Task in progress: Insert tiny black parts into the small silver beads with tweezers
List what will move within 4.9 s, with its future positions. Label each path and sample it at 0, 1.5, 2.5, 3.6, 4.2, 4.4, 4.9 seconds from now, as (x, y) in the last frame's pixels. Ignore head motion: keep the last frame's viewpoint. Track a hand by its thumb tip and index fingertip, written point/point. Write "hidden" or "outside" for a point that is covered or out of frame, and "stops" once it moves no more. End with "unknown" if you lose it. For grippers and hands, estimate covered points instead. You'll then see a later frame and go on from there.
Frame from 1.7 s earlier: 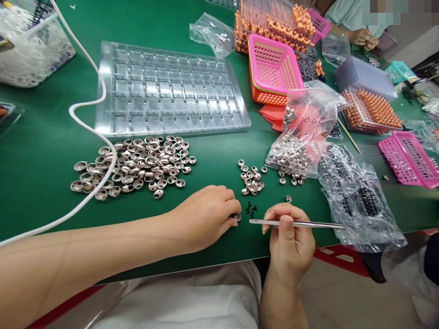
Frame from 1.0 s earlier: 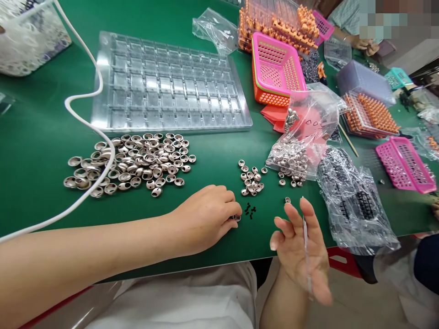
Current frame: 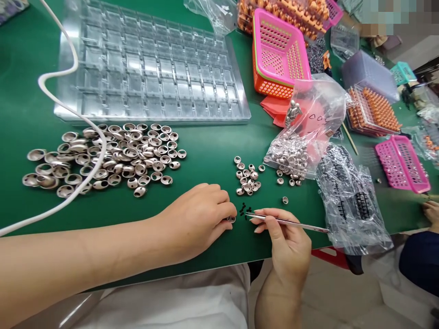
metal tweezers: (288, 223) (284, 221) (281, 220) (279, 220) (282, 224) (280, 224) (278, 225)
left hand: (228, 220)/(231, 221) (234, 224)/(235, 225) (234, 228)/(237, 227) (233, 228)/(235, 228) (228, 224)/(232, 225) stops
right hand: (268, 217)/(264, 214) (264, 215)/(259, 215) (261, 215)/(255, 215) (259, 217)/(252, 218) (261, 219)/(254, 220) (259, 220)/(252, 220) (257, 219)/(251, 219)

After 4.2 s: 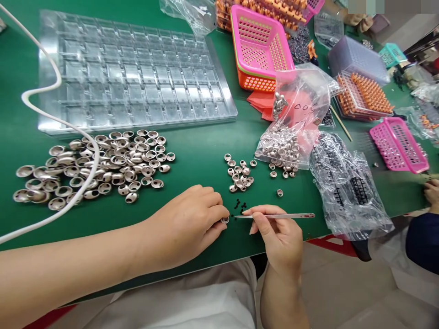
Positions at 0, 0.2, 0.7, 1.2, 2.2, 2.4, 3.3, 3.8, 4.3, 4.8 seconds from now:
metal tweezers: (276, 216) (274, 216) (273, 217) (273, 217) (316, 228) (267, 212) (257, 202) (248, 203) (265, 210) (249, 228)
silver bead shell: (225, 220) (226, 222) (227, 222) (227, 223) (226, 210) (225, 203) (222, 190) (222, 191) (227, 212) (229, 231)
left hand: (223, 222)/(227, 222) (223, 222)/(228, 223) (225, 224)/(228, 224) (226, 224)/(229, 225) (224, 211)/(227, 212) (223, 205)/(225, 205) (221, 192)/(220, 192) (221, 194)/(220, 193) (226, 216)/(227, 218) (228, 234)/(228, 236)
right hand: (256, 213)/(249, 215) (254, 214)/(247, 215) (252, 214)/(246, 214) (251, 214)/(245, 214) (299, 221)/(281, 223) (273, 219)/(261, 206) (249, 203)/(247, 205) (238, 203)/(237, 203) (260, 213)/(253, 204) (262, 229)/(247, 210)

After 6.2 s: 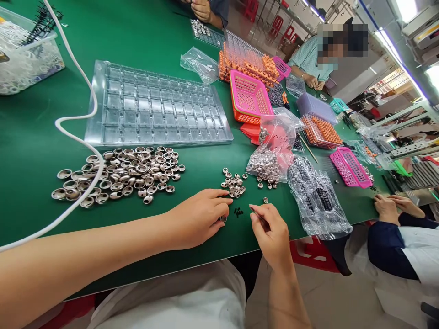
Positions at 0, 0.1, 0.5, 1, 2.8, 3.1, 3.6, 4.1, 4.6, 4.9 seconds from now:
metal tweezers: (261, 218) (259, 211) (254, 201) (253, 195) (255, 203) stops
left hand: (221, 220)/(222, 222) (221, 221)/(222, 222) (221, 223)/(221, 220) (219, 223)/(220, 219) (220, 205)/(218, 198) (217, 207)/(218, 201) (218, 209)/(219, 202) (257, 215)/(264, 216) (299, 213)/(304, 206) (297, 214)/(302, 208)
right hand: (255, 215)/(249, 207) (255, 213)/(254, 204) (260, 206)/(258, 203) (270, 208)/(265, 204) (319, 200)/(316, 200) (308, 198)/(305, 200) (315, 197)/(312, 199) (312, 193)/(311, 190) unknown

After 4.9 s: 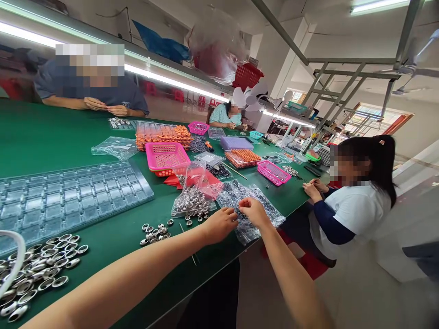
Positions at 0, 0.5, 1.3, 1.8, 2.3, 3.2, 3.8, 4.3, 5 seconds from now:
black plastic sprue of tiny parts: hidden hidden hidden (228, 227) (137, 274) (150, 266) (144, 277) (145, 276) (152, 259)
left hand: (235, 231)/(238, 223) (236, 233)/(238, 225) (239, 231)/(241, 222) (227, 219)/(230, 225) (149, 263)/(157, 255) (151, 276)/(157, 270) (145, 281)/(151, 278) (144, 285)/(152, 279) (147, 273)/(153, 273)
right hand: (236, 205)/(237, 201) (236, 212)/(237, 208) (243, 202)/(244, 199) (239, 235)/(236, 228) (165, 252)/(140, 256) (163, 245)/(168, 253) (160, 249)/(165, 256) (162, 250)/(165, 255) (161, 245)/(167, 248)

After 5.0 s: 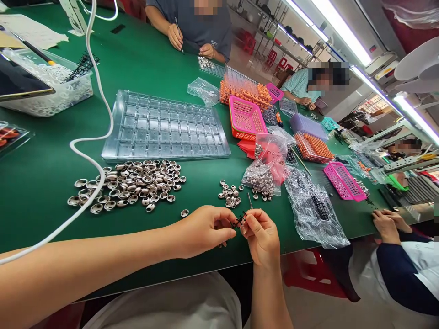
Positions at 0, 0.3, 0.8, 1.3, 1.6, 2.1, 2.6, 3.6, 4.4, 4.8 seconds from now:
black plastic sprue of tiny parts: (239, 222) (245, 222) (246, 225) (241, 227) (246, 216) (237, 228) (239, 233) (234, 222) (242, 200) (241, 199)
left hand: (239, 235)/(238, 235) (230, 226)/(241, 224) (228, 226)/(240, 221) (227, 223)/(242, 220) (230, 206)/(237, 181) (242, 206)/(232, 208) (249, 241)/(237, 238) (248, 224)/(235, 227) (241, 224)/(236, 226) (239, 224)/(237, 225)
right hand: (249, 214)/(246, 217) (254, 223)/(252, 225) (259, 224)/(255, 220) (249, 226)/(246, 231) (255, 223)/(251, 225) (249, 229)/(244, 230) (250, 221)/(246, 221) (239, 236)/(234, 232) (238, 226)/(237, 232) (238, 225)/(237, 230)

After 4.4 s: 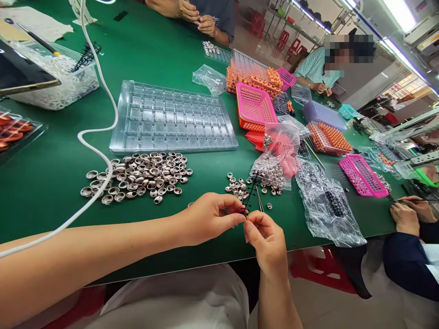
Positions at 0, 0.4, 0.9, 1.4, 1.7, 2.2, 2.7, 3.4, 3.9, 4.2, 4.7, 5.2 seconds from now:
black plastic sprue of tiny parts: (250, 194) (249, 193) (246, 189) (244, 195) (247, 198) (249, 201) (248, 204) (249, 196) (246, 197) (246, 199) (251, 202) (252, 204)
left hand: (249, 220)/(244, 220) (247, 219)/(245, 219) (244, 214)/(242, 215) (242, 215)/(239, 218) (242, 218)/(240, 221) (241, 220)/(240, 226) (243, 222)/(243, 225) (243, 217)/(241, 220) (242, 216)/(239, 218) (242, 216)/(240, 218) (239, 220)/(241, 222) (242, 217)/(240, 223)
right hand: (245, 221)/(245, 226) (246, 220)/(244, 225) (249, 218)/(249, 225) (251, 223)/(247, 224) (247, 222)/(245, 225) (245, 222)/(245, 227) (246, 223)/(246, 227) (254, 222)/(253, 229) (254, 225)/(249, 226) (256, 222)/(252, 223) (246, 219)/(245, 223) (246, 219)/(245, 224)

